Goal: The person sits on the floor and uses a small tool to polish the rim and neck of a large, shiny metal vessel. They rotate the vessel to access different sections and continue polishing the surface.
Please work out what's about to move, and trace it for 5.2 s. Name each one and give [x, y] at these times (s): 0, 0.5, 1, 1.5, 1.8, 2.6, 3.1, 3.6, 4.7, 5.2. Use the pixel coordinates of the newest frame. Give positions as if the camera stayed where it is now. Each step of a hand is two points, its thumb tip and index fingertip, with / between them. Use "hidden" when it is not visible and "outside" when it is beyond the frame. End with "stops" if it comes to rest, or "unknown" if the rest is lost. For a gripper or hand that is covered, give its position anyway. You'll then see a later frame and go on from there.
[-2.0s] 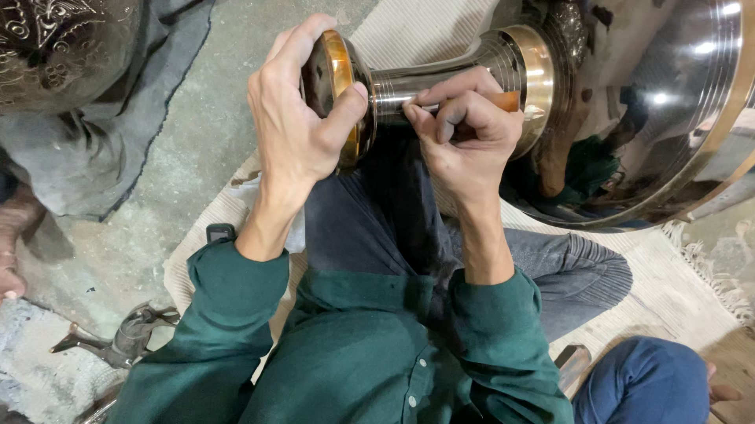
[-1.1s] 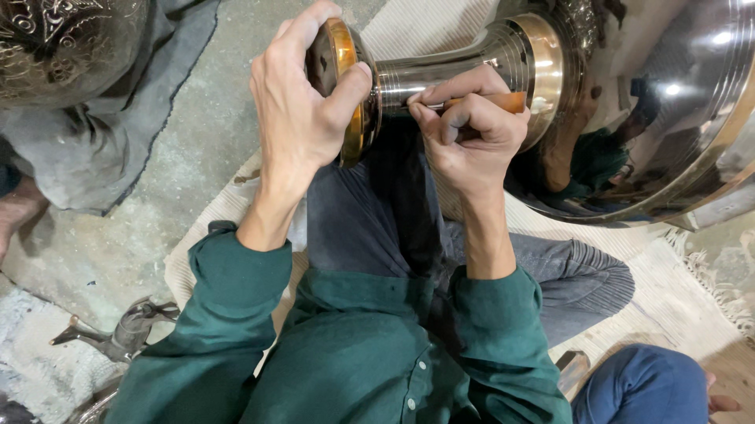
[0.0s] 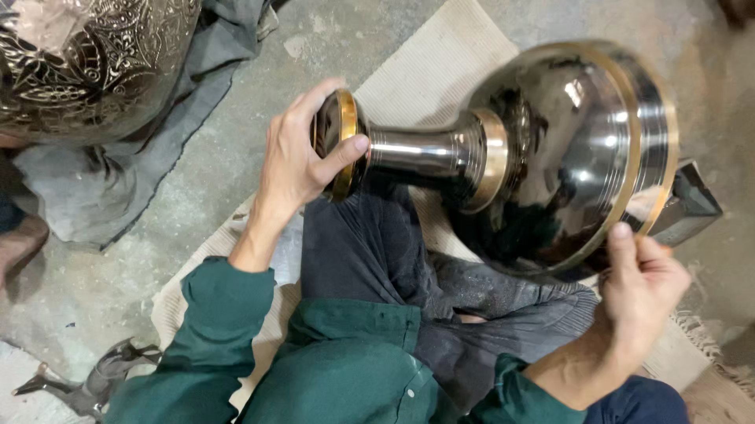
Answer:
shiny black vase with gold bands: [519, 163] [514, 150] [518, 145] [522, 141] [523, 139] [526, 136] [530, 133] [536, 129] [538, 131] [537, 135]
small orange-handled metal tool: [656, 250] [556, 181] [445, 133] [451, 136] [452, 136] [452, 138] [452, 142] [452, 142] [451, 145] [451, 148]
left hand: [369, 139]/[337, 81] [360, 142]/[336, 84] [363, 140]/[338, 81] [364, 140]/[337, 80] [366, 138]/[338, 80] [361, 130]/[338, 78] [358, 126]/[335, 75] [356, 117]/[334, 73] [353, 101]/[339, 84] [353, 103]/[337, 83]
right hand: [619, 232]/[609, 251] [520, 175]/[551, 151] [401, 137]/[411, 125] [402, 137]/[414, 146] [402, 136]/[416, 148] [403, 138]/[415, 152] [402, 140]/[416, 156] stops

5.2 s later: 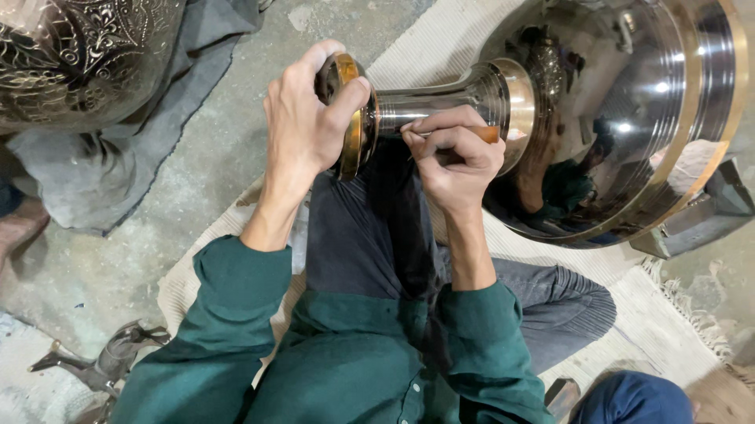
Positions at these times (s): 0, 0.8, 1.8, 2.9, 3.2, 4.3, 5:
shiny black vase with gold bands: [557, 120] [531, 159] [529, 142] [538, 140] [540, 143] [538, 151] [531, 145]
small orange-handled metal tool: [462, 134] hidden [462, 129] [460, 134] [457, 137] [453, 150] [445, 248]
left hand: [360, 85]/[343, 64] [375, 130]/[349, 77] [370, 123]/[346, 64] [367, 119]/[346, 65] [368, 118]/[348, 64] [368, 115]/[346, 64] [381, 106]/[351, 57]
right hand: [412, 130]/[422, 146] [666, 208]/[643, 242] [410, 130]/[415, 126] [410, 131]/[418, 140] [406, 136]/[415, 148] [405, 145]/[411, 157] [409, 243]/[417, 229]

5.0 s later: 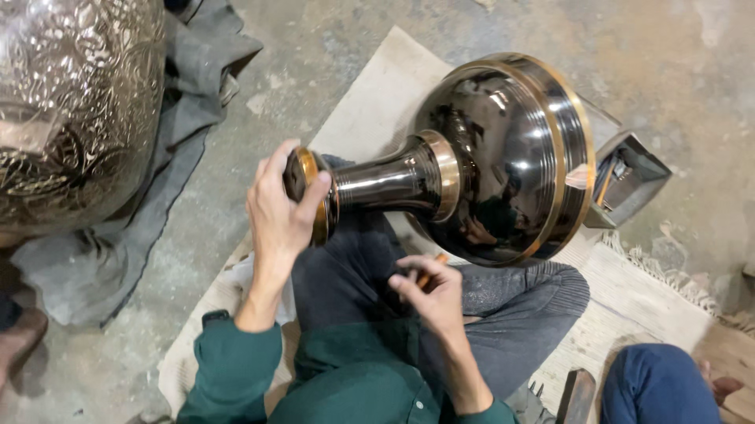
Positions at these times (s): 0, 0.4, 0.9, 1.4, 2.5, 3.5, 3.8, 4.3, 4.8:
shiny black vase with gold bands: [462, 171] [470, 168] [461, 172] [472, 181] [481, 222] [500, 219] [498, 205] [494, 204] [468, 169]
small orange-handled metal tool: [426, 276] [396, 281] [471, 321] [543, 335] [589, 335] [599, 344] [583, 348] [573, 357] [592, 330]
left hand: [328, 174]/[294, 141] [368, 221]/[332, 178] [409, 269]/[397, 250] [487, 319]/[451, 266] [438, 173]/[414, 162] [431, 198]/[405, 195] [418, 192]/[399, 181] [419, 180]/[392, 178] [363, 93]/[340, 110]
right hand: [392, 280]/[396, 265] [349, 301]/[375, 258] [428, 337]/[442, 296] [499, 337]/[526, 297] [541, 336]/[564, 311] [557, 331]/[577, 315] [566, 342]/[577, 321] [577, 347]/[550, 361] [575, 318]/[551, 326]

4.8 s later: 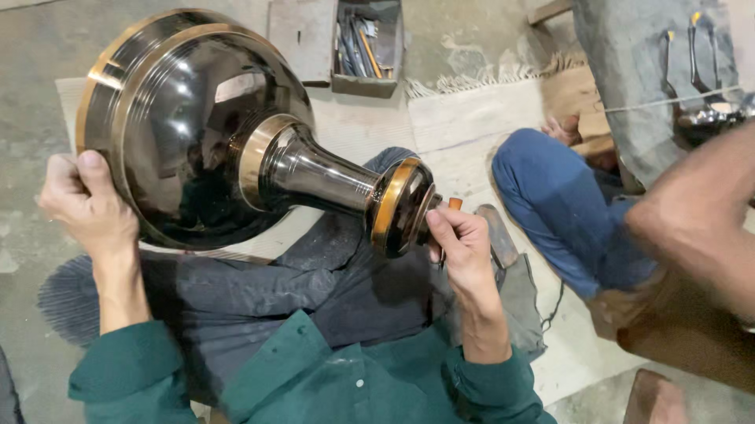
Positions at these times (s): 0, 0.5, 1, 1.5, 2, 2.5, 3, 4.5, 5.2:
shiny black vase with gold bands: [248, 155] [173, 150] outside [101, 179] [104, 163] [105, 166] [141, 149] [53, 215] [120, 148]
small orange-handled metal tool: [452, 212] [394, 205] [403, 211] [431, 240] [429, 240] [433, 243] [471, 246] [463, 260] outside
left hand: [89, 158]/[96, 186] [226, 200]/[199, 145] [218, 138]/[175, 67] [109, 81]/[62, 20] [75, 35]/outside [86, 23]/outside [73, 9]/[61, 6] [318, 316]/[321, 293] [287, 293]/[282, 285]
right hand: [432, 213]/[423, 232] [360, 210]/[359, 213] [370, 214]/[374, 184] [405, 236]/[406, 216] [403, 242]/[402, 224] [407, 245]/[406, 224] [443, 243]/[444, 220] [398, 264]/[402, 220] [103, 34]/[120, 18]

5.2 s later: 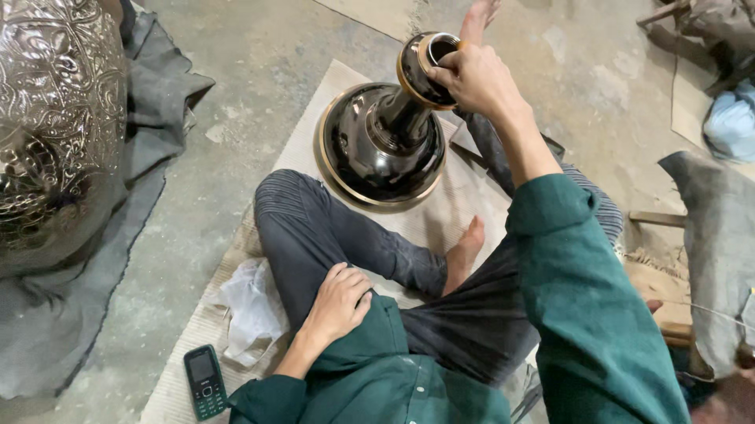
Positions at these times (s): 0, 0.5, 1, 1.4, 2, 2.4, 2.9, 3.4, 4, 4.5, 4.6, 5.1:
shiny black vase with gold bands: [393, 127] [421, 146] [425, 109] [428, 109] [423, 112] [423, 112] [423, 112] [423, 112] [423, 112] [410, 114] stops
small orange-handled metal tool: [461, 49] [472, 85] [519, 89] [540, 81] [519, 66] [513, 66] [509, 62] [508, 59] [504, 56] [497, 56] stops
left hand: [369, 295]/[369, 286] [406, 245]/[390, 214] [471, 157]/[439, 112] [472, 149]/[448, 103] [364, 210]/[341, 190] [364, 213]/[341, 194] [364, 213]/[342, 196] [363, 212]/[342, 194] [386, 193]/[351, 170] [490, 125]/[458, 98] stops
right hand: [432, 69]/[441, 67] [446, 105]/[460, 112] [497, 99]/[486, 93] [509, 103]/[514, 63] [488, 92]/[486, 70] [481, 92]/[483, 76] [475, 86]/[476, 70] [479, 81]/[475, 75] [481, 80]/[472, 76] [476, 84]/[467, 78] [475, 84]/[467, 78] [487, 86]/[468, 82]

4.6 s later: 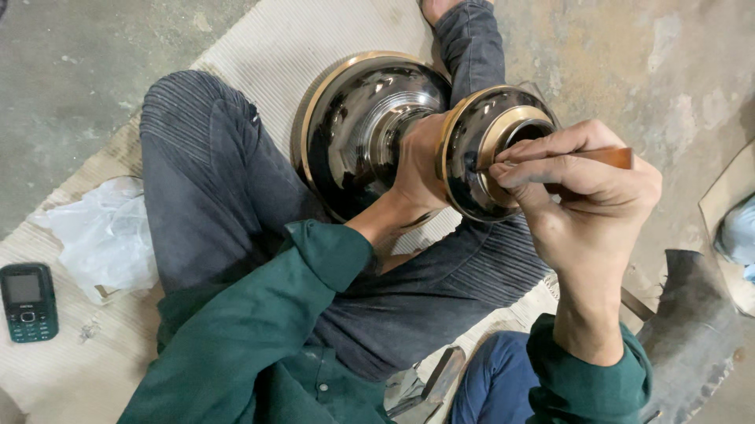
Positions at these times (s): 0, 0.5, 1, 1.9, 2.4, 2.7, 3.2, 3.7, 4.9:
shiny black vase with gold bands: [401, 139] [395, 136] [391, 135] [385, 131] [383, 131] [383, 131] [387, 126] [386, 128] [381, 134]
right hand: [510, 164]/[508, 159] [521, 175]/[506, 165] [517, 180]/[503, 171] [519, 167]/[506, 158] [518, 174]/[502, 172] [511, 178]/[502, 179] [514, 152]/[510, 147] [514, 156]/[509, 154] [504, 167]/[498, 170]

